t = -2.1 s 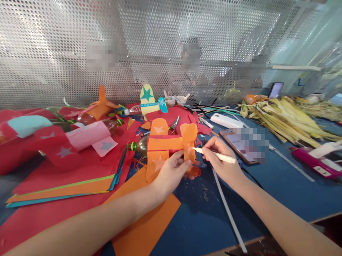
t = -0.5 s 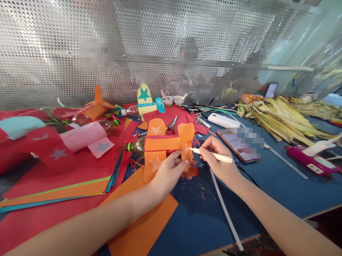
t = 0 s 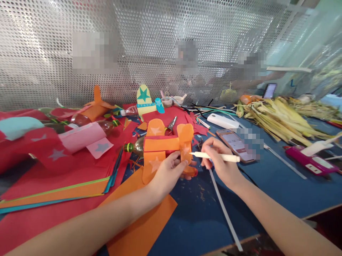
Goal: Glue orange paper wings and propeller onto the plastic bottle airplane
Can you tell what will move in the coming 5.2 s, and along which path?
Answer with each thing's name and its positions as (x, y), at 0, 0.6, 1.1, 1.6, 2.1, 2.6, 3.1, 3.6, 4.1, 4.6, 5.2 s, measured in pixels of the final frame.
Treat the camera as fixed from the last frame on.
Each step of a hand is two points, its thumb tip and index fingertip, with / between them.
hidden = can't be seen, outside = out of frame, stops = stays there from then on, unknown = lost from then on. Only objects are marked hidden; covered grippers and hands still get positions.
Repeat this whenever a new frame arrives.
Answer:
right hand: (203, 146)/(205, 155) (200, 150)/(204, 152) (203, 145)/(210, 153) (198, 148)/(205, 155) stops

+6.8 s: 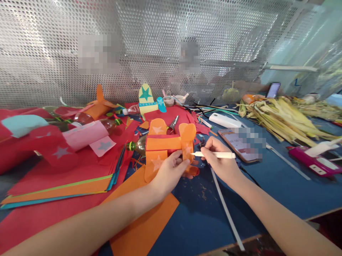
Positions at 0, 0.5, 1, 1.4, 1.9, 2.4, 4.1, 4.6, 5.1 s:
orange paper and bottle airplane: (164, 146) (164, 146) (164, 146) (164, 145) (164, 145) (163, 145) (160, 152) (161, 140) (162, 128)
white marker pen: (213, 154) (212, 154) (212, 155) (212, 154) (212, 155) (230, 145) (230, 143) (240, 141) (227, 144)
left hand: (192, 159)/(193, 153) (194, 159)/(193, 153) (194, 158)/(193, 153) (194, 159)/(193, 154) (194, 158)/(194, 154) (196, 159)/(192, 157) (194, 128)/(196, 124) unknown
right hand: (202, 148)/(209, 155) (200, 148)/(208, 155) (200, 149)/(207, 155) (200, 148)/(208, 154) (201, 149)/(208, 155) (222, 132)/(224, 142) (222, 130)/(222, 138) (237, 125)/(230, 133) (218, 132)/(213, 137)

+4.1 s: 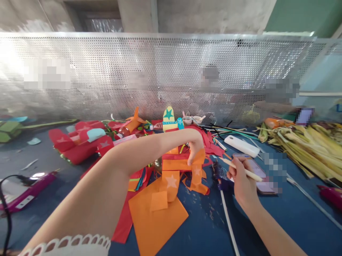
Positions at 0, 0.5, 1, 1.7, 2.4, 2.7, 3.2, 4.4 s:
orange paper and bottle airplane: (177, 165) (179, 154) (181, 144) (188, 149) (191, 151) stops
white marker pen: (240, 169) (249, 169) (237, 170) (222, 173) (194, 165) (192, 168) (189, 168) (192, 168)
right hand: (233, 156)/(234, 163) (246, 154)/(241, 160) (228, 158)/(224, 161) (213, 166)/(213, 168) (186, 160)/(190, 165) (184, 162)/(189, 167) (181, 162)/(186, 168) (184, 162)/(190, 168)

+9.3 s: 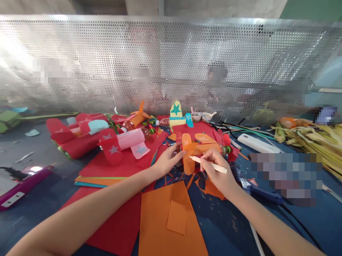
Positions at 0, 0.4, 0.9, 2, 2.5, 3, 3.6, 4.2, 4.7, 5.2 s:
white marker pen: (208, 164) (209, 164) (211, 161) (210, 163) (210, 163) (211, 162) (210, 163) (216, 161) (209, 167) (207, 168)
right hand: (201, 158)/(205, 164) (201, 159)/(205, 164) (203, 157)/(207, 162) (201, 158)/(206, 162) (202, 158)/(207, 162) (202, 158)/(207, 161) (202, 159)/(207, 163) (208, 154)/(209, 159) (197, 163)/(203, 166) (196, 163)/(202, 166)

